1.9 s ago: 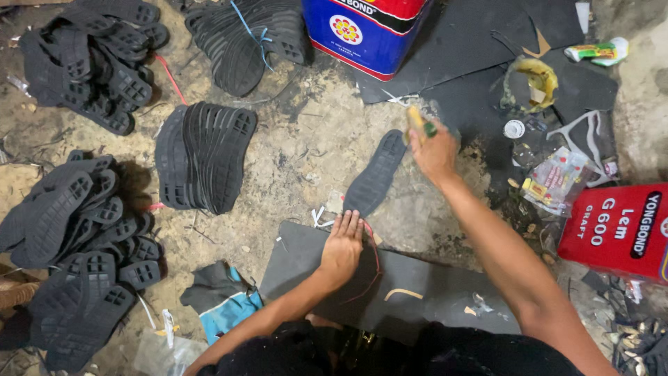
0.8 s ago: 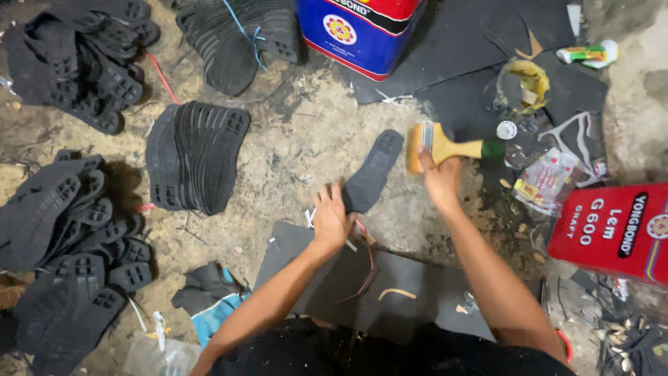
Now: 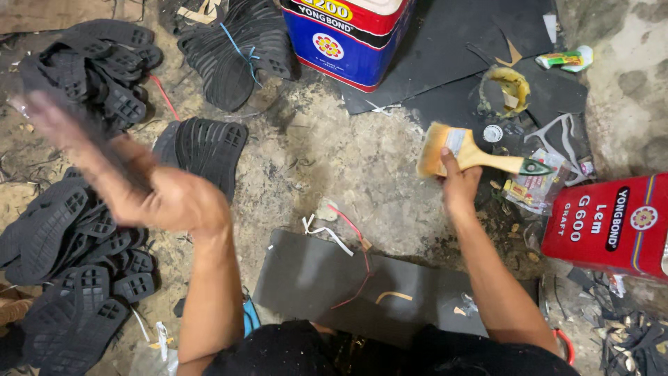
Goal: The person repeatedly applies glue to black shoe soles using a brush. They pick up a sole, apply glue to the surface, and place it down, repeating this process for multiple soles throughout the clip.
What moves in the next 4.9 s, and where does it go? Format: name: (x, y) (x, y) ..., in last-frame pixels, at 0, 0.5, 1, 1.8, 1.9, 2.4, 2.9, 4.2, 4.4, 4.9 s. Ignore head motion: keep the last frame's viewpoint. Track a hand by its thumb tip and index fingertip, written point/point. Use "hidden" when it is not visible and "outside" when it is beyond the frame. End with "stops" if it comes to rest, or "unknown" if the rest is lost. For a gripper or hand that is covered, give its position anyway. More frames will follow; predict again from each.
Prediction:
wide wooden-handled brush: (470, 156) (468, 150) (465, 150) (421, 172) (435, 164) (428, 173) (394, 166) (376, 175) (405, 134) (454, 138)
black shoe sole: (92, 144) (363, 169) (347, 160) (371, 207) (368, 209) (383, 182) (375, 177) (379, 174) (376, 176) (381, 170)
left hand: (163, 153)/(121, 139) (341, 194)/(343, 175) (330, 214)/(348, 187) (346, 220)/(348, 212) (355, 218)/(357, 202) (363, 225)/(363, 203) (354, 238)/(357, 212) (347, 237)/(351, 210) (348, 236)/(352, 210) (363, 222)/(357, 199)
right hand: (445, 150)/(448, 148) (442, 147)/(448, 142) (440, 145)/(444, 144) (411, 180)/(417, 177) (415, 170)/(424, 164) (409, 167)/(403, 170) (388, 178)/(393, 174) (376, 168)/(380, 161) (382, 156)/(394, 153) (429, 137)/(434, 139)

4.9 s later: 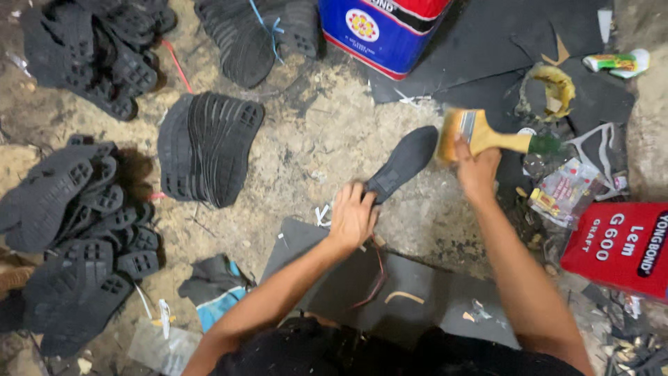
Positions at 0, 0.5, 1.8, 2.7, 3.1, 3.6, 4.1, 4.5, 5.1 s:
wide wooden-handled brush: (484, 138) (478, 171) (450, 178) (429, 132) (415, 119) (399, 159) (430, 132) (472, 180) (417, 184)
black shoe sole: (402, 165) (334, 181) (102, 301) stops
black shoe sole: (234, 153) (234, 153) (316, 123) (387, 178) (386, 178) (384, 183) (388, 179) (393, 180) (383, 169)
left hand: (376, 217)/(372, 193) (302, 199)/(306, 191) (308, 115)/(297, 100) (362, 245)/(365, 220) (363, 244)/(366, 220) (364, 245)/(365, 219) (372, 240)/(367, 225) (412, 159)/(400, 145) (365, 236)/(363, 207)
right hand: (457, 135)/(462, 137) (449, 168)/(453, 168) (426, 182)/(427, 183) (406, 151)/(406, 146) (400, 145)/(407, 145) (390, 179)/(392, 167) (426, 133)/(437, 129) (450, 173)/(459, 163) (395, 192)/(402, 174)

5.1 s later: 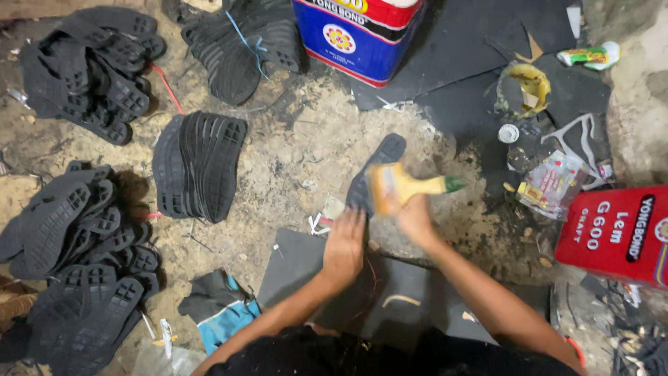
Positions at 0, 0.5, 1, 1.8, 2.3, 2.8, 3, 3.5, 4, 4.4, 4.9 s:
wide wooden-handled brush: (407, 187) (357, 198) (362, 205) (485, 162) (486, 155) (492, 153) (489, 155) (392, 193) (427, 166) (478, 147) (383, 167)
black shoe sole: (373, 174) (375, 171) (376, 169) (298, 123) (375, 183) (210, 202) (355, 203) (370, 204) (390, 193) (383, 176) (380, 178)
left hand: (361, 241)/(357, 213) (360, 247)/(360, 222) (360, 246)/(360, 222) (288, 137)/(285, 131) (360, 220)/(370, 197) (296, 192)/(283, 173) (350, 229)/(363, 214) (345, 221)/(345, 209) (376, 231)/(372, 189) (375, 221)/(370, 200) (360, 243)/(361, 217)
right hand: (386, 196)/(392, 178) (363, 194)/(364, 186) (369, 202)/(360, 187) (456, 157)/(458, 156) (456, 147)/(458, 146) (462, 146)/(461, 144) (457, 147)/(458, 145) (383, 197)/(390, 181) (404, 177)/(401, 177) (448, 139)/(448, 136) (371, 177)/(367, 164)

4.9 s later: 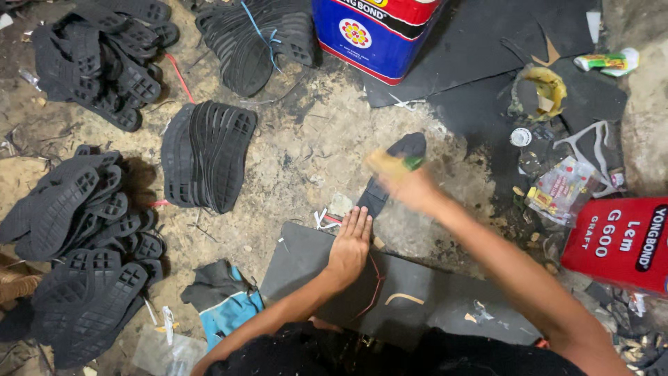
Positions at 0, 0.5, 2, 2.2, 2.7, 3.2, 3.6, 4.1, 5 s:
wide wooden-handled brush: (392, 165) (392, 182) (452, 167) (466, 174) (457, 171) (495, 187) (464, 184) (460, 230) (370, 181)
black shoe sole: (389, 175) (390, 174) (392, 171) (387, 169) (106, 285) stops
black shoe sole: (231, 160) (231, 160) (231, 160) (231, 160) (231, 160) (235, 156) (283, 148) (390, 169) (386, 167)
left hand: (365, 241)/(366, 214) (364, 243)/(366, 215) (384, 222)/(376, 193) (358, 196)/(359, 187) (178, 268)/(168, 260) (247, 120)/(241, 99) (298, 140)/(291, 122) (367, 195)/(364, 177) (352, 232)/(355, 207)
right hand: (379, 175)/(376, 161) (390, 187)/(390, 180) (434, 167)/(441, 161) (439, 170)/(442, 172) (431, 171)/(431, 173) (465, 200)/(484, 215) (465, 202)/(468, 184) (464, 242)/(475, 236) (369, 190)/(358, 175)

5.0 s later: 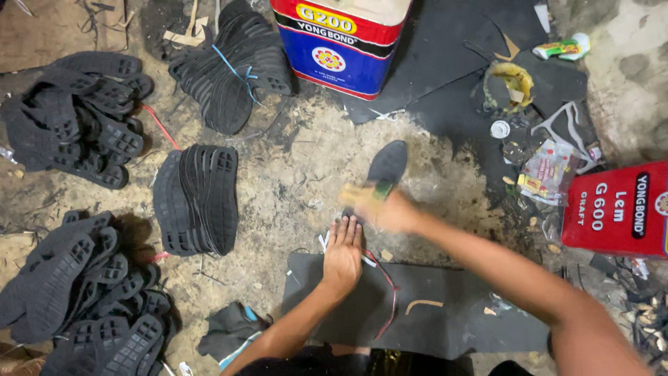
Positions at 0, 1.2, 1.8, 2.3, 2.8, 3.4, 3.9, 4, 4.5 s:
wide wooden-handled brush: (366, 195) (446, 144) (472, 205) (395, 152) (407, 135) (363, 203) (443, 200) (450, 205) (503, 197)
black shoe sole: (380, 180) (384, 171) (390, 166) (368, 193) (370, 188) (370, 184) (374, 182) (371, 178) (182, 197)
left hand: (357, 248)/(355, 223) (378, 192)/(371, 181) (372, 186)/(362, 170) (360, 254)/(359, 230) (360, 254)/(359, 228) (362, 253)/(359, 228) (372, 221)/(353, 193) (365, 202)/(358, 194) (272, 191)/(243, 165)
right hand: (367, 204)/(354, 192) (425, 142)/(429, 139) (448, 194)/(455, 190) (385, 159)/(389, 151) (383, 153)/(382, 139) (364, 210)/(362, 198) (418, 195)/(421, 196) (427, 195)/(429, 195) (479, 181)/(486, 176)

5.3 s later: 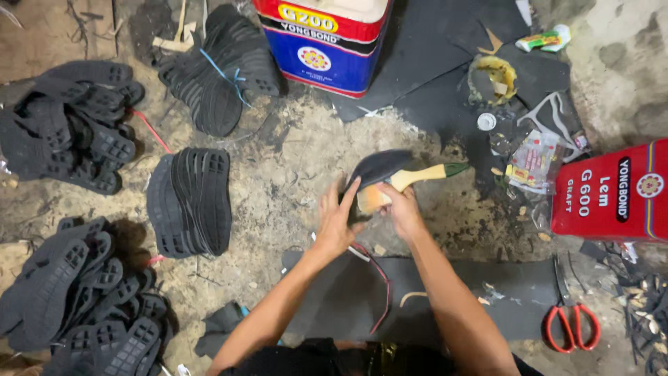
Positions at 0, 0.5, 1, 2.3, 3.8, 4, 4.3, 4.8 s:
wide wooden-handled brush: (402, 181) (398, 184) (357, 188) (383, 166) (432, 157) (406, 149) (424, 121) (560, 148)
black shoe sole: (376, 170) (368, 176) (368, 177) (363, 185) (78, 314) outside outside hidden
black shoe sole: (215, 202) (215, 202) (215, 202) (215, 202) (215, 202) (215, 202) (212, 196) (266, 185)
left hand: (365, 226)/(357, 177) (357, 234)/(352, 209) (350, 240)/(349, 217) (340, 241)/(345, 220) (119, 360)/(132, 336) (180, 325)/(182, 310) (226, 178)/(212, 159) (273, 166)/(260, 148)
right hand: (381, 188)/(379, 188) (374, 187)/(381, 177) (363, 192)/(352, 176) (374, 169)/(372, 158) (406, 153)/(408, 149) (379, 151)/(381, 146) (402, 151)/(414, 147) (524, 170)/(533, 161)

